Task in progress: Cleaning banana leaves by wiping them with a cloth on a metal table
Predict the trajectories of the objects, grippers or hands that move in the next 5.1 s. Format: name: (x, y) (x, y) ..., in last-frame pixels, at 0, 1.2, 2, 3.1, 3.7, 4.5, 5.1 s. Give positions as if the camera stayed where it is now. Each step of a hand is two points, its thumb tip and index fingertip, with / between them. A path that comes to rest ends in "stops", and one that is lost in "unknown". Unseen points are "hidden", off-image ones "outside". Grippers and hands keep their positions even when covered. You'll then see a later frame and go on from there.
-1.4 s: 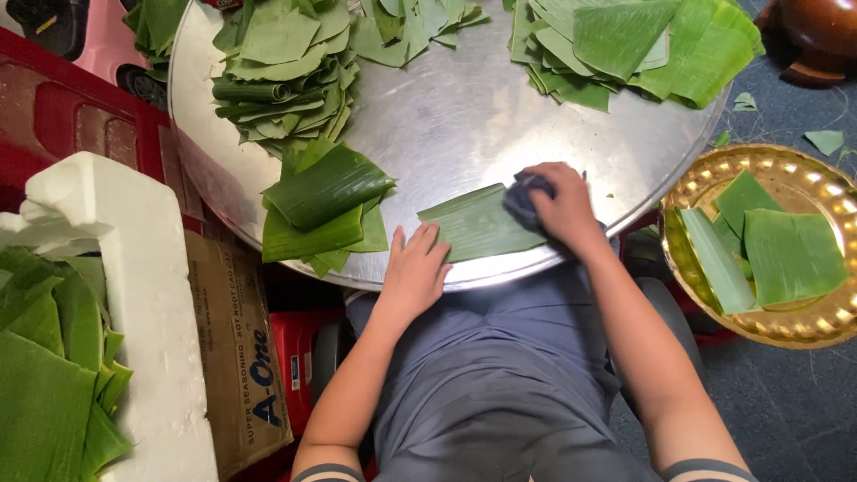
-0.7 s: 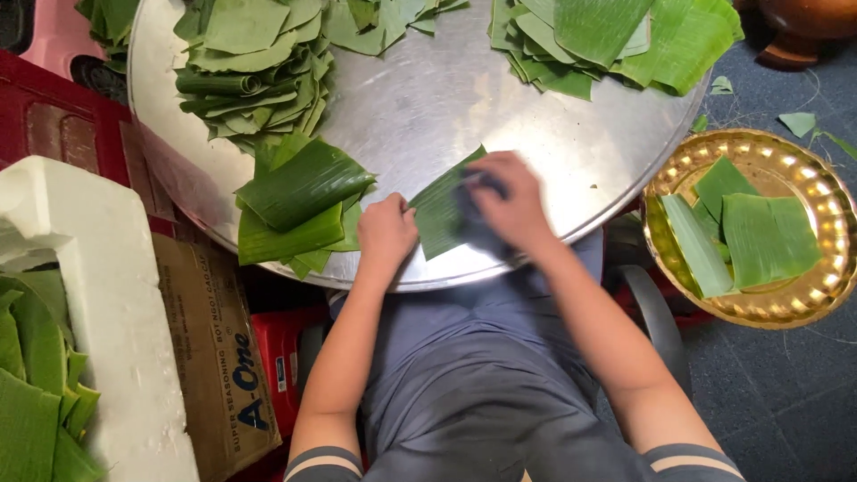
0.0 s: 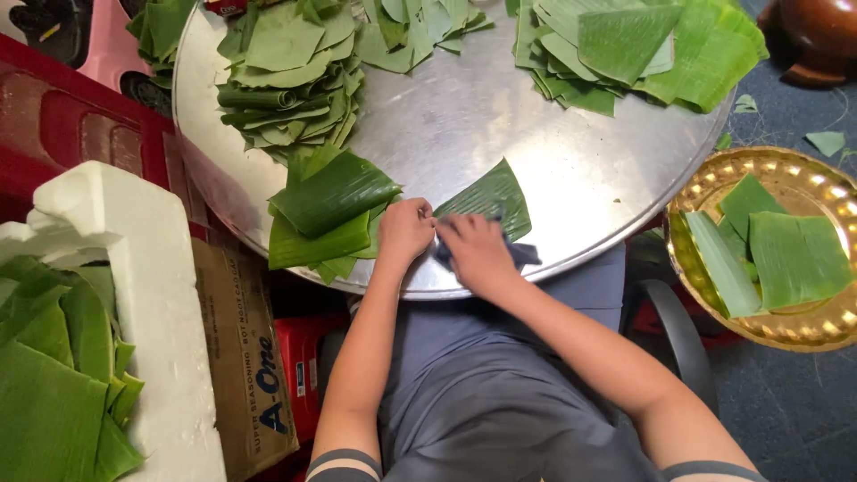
dark blue cloth: (493, 249) (516, 266) (517, 264) (517, 263) (524, 235) (466, 198) (474, 212)
banana leaf piece: (487, 204) (340, 189) (335, 184) stops
curled banana leaf piece: (254, 98) (254, 98) (250, 96) (255, 96) (490, 211) (499, 197) (500, 191)
left hand: (433, 222)/(429, 223) (286, 195)/(281, 198) (301, 124)/(302, 103) (259, 116)/(261, 109) (445, 223)/(455, 223) (438, 227)/(436, 222) (443, 209)/(443, 200)
right hand: (455, 261)/(439, 229) (499, 266)/(487, 254) (497, 269)/(485, 254) (498, 266)/(486, 253) (513, 222)/(512, 208) (440, 210)/(437, 197) (456, 205)/(456, 187)

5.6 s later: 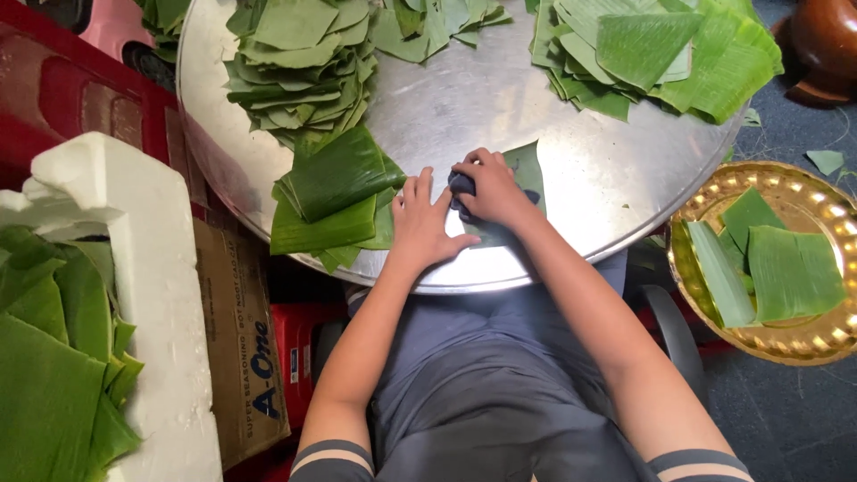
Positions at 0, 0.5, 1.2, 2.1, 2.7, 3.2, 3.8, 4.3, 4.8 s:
dark blue cloth: (479, 195) (482, 193) (510, 231) (513, 245) (507, 235) (526, 267) (529, 244) (511, 189) (512, 206)
curled banana leaf piece: (509, 185) (515, 177) (502, 190) (506, 202) (497, 190) (498, 204) (485, 178) (478, 180) (480, 168)
left hand: (481, 243)/(450, 192) (486, 228)/(449, 188) (473, 251)/(450, 186) (475, 258)/(459, 181) (464, 239)/(465, 204) (469, 249)/(459, 195) (488, 244)/(453, 165) (490, 256)/(453, 160) (481, 251)/(443, 164)
right hand: (460, 196)/(455, 171) (466, 199)/(453, 174) (484, 249)/(466, 227) (490, 266)/(472, 248) (482, 254)/(472, 239) (513, 293)/(494, 274) (508, 273)/(494, 264) (508, 181)/(492, 165) (480, 235)/(461, 228)

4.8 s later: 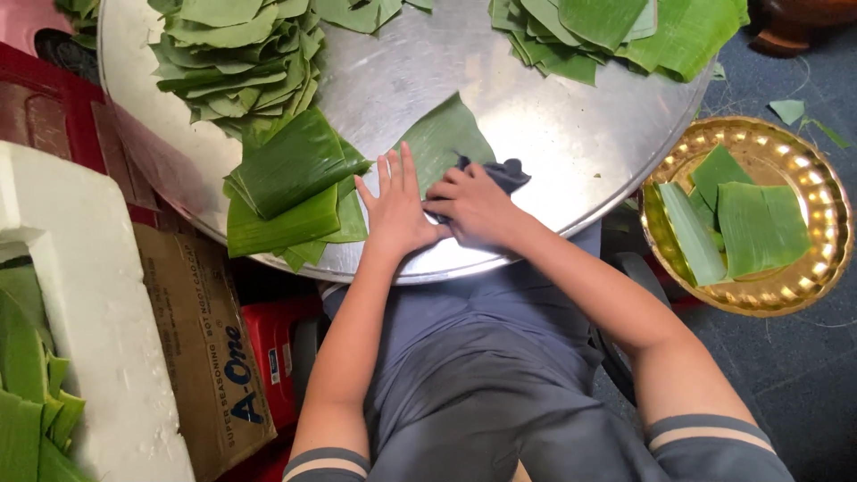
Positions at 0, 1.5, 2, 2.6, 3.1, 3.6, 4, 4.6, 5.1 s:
dark blue cloth: (482, 185) (484, 179) (490, 183) (482, 184) (503, 193) (484, 197) (477, 161) (453, 153) (457, 132)
curled banana leaf piece: (445, 147) (440, 145) (441, 144) (439, 143) (441, 150) (444, 145) (444, 163) (448, 166) (447, 171)
left hand: (453, 236)/(405, 145) (453, 234)/(405, 163) stops
right hand: (451, 218)/(431, 212) (429, 237)/(437, 205) (444, 223)/(434, 201) (425, 227)/(430, 201) (469, 210)/(451, 213) (455, 209)/(435, 187) (442, 163)/(422, 151) (420, 165)/(401, 149) (424, 131)/(419, 107)

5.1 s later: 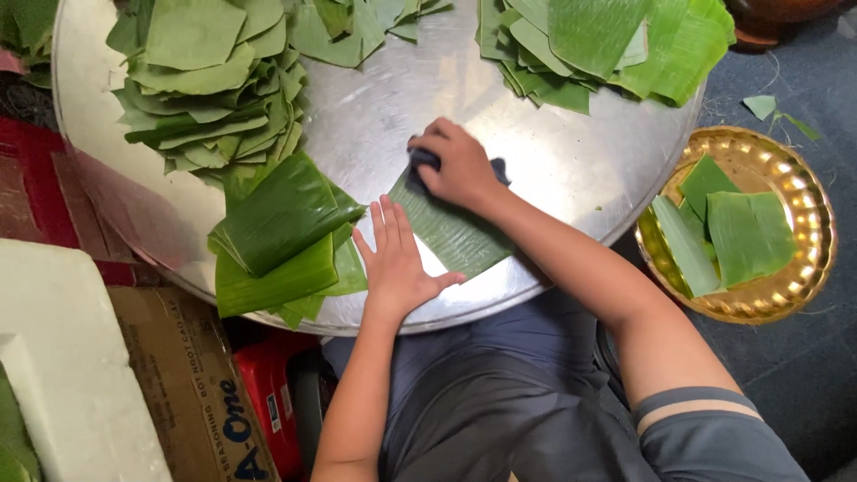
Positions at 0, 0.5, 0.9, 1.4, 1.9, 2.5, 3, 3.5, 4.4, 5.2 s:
dark blue cloth: (453, 169) (457, 180) (450, 178) (464, 154) (445, 195) (520, 266) (583, 264) (595, 254) (449, 178) (458, 244)
curled banana leaf piece: (447, 214) (449, 209) (444, 213) (448, 209) (449, 204) (452, 202) (451, 204) (484, 219) (458, 217) (461, 200)
left hand: (469, 284)/(398, 208) (468, 283)/(399, 208) (466, 279)/(392, 203) (467, 278)/(394, 204) (466, 282)/(397, 207) (467, 284)/(398, 205) (456, 283)/(463, 266) (424, 202)/(432, 193) (385, 221)/(395, 216) (377, 230)/(395, 211)
right hand: (418, 169)/(412, 145) (421, 180)/(410, 158) (422, 181)/(411, 166) (422, 150)/(419, 131) (422, 210)/(408, 186) (498, 285)/(484, 267) (590, 255)/(563, 260) (614, 207)/(602, 212) (414, 181)/(395, 153) (428, 250)/(405, 225)

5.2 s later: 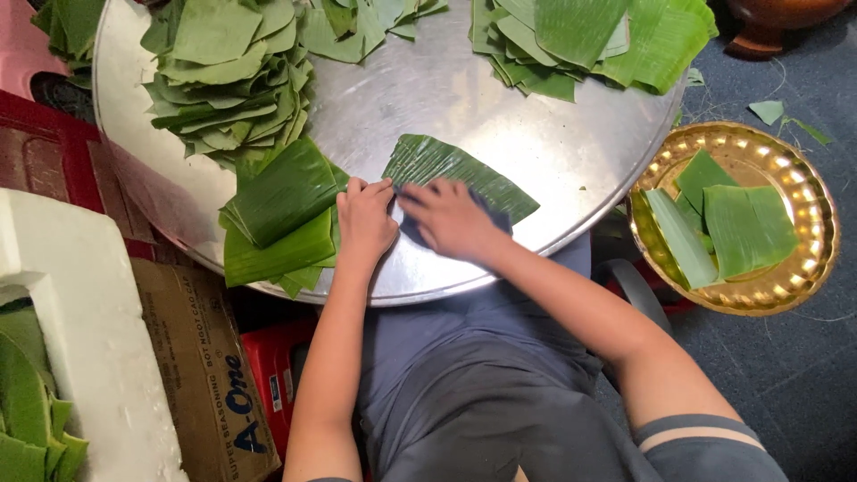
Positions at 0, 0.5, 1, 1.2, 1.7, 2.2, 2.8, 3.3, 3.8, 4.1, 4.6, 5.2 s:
dark blue cloth: (453, 224) (451, 221) (450, 188) (466, 222) (476, 204) (478, 179) (558, 269) (595, 256) (597, 261) (600, 258) (610, 266) (598, 264)
curled banana leaf piece: (457, 185) (457, 182) (463, 189) (459, 181) (452, 188) (447, 194) (465, 195) (465, 194) (441, 190) (303, 214) (294, 216) (294, 216)
left hand: (378, 212)/(395, 195) (378, 208)/(395, 192) (374, 211)/(396, 198) (374, 207)/(395, 194) (379, 201)/(391, 176) (385, 195)/(388, 175) (428, 192)/(397, 160) (415, 176)/(399, 161) (376, 187)/(374, 180) (251, 213)/(220, 213) (246, 102)/(243, 69) (302, 34)/(295, 60)
right hand: (423, 229)/(403, 205) (426, 230)/(407, 204) (412, 199)/(392, 180) (435, 232)/(412, 212) (448, 200)/(435, 181) (438, 180)/(424, 154) (555, 255)/(538, 244) (595, 234)/(593, 216) (598, 243)/(596, 229) (601, 239)/(598, 225) (631, 231)/(613, 221) (614, 232)/(598, 224)

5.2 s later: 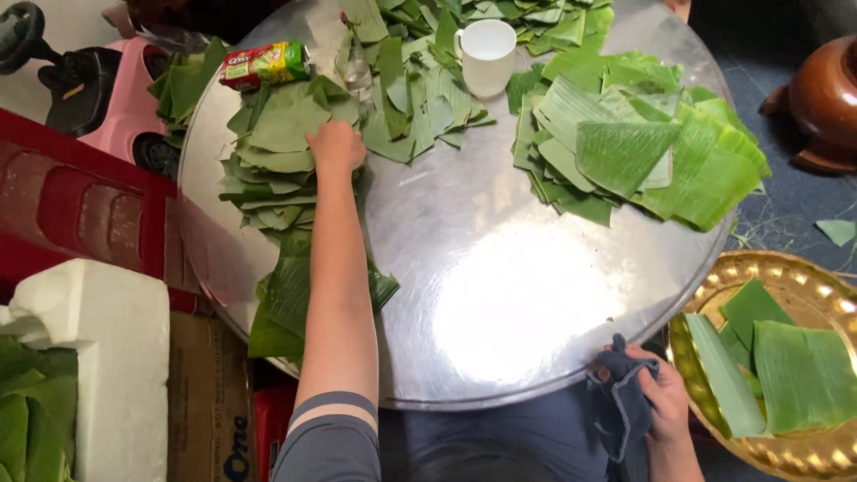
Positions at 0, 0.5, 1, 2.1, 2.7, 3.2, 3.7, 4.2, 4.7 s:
dark blue cloth: (619, 399) (609, 392) (594, 392) (537, 390) (539, 327) (471, 361) (458, 300) (454, 299) (474, 357)
pale banana leaf piece with folded corner: (291, 118) (291, 118) (293, 113) (434, 466) (434, 466) (434, 466) (486, 355) (477, 359) (478, 364)
left hand: (360, 133)/(350, 154) (360, 145)/(346, 143) (367, 130)/(342, 130) (508, 426)/(514, 369) (505, 408)/(471, 318) (469, 344)/(456, 293) (440, 318)/(434, 306) (410, 319)/(426, 302) (435, 318)/(430, 295)
right hand: (639, 368)/(623, 353) (623, 365)/(611, 348) (604, 368)/(590, 352) (532, 385)/(555, 351) (590, 285)/(582, 268) (446, 376)/(462, 318) (449, 305)/(449, 283) (453, 304)/(438, 293) (478, 365)/(468, 360)

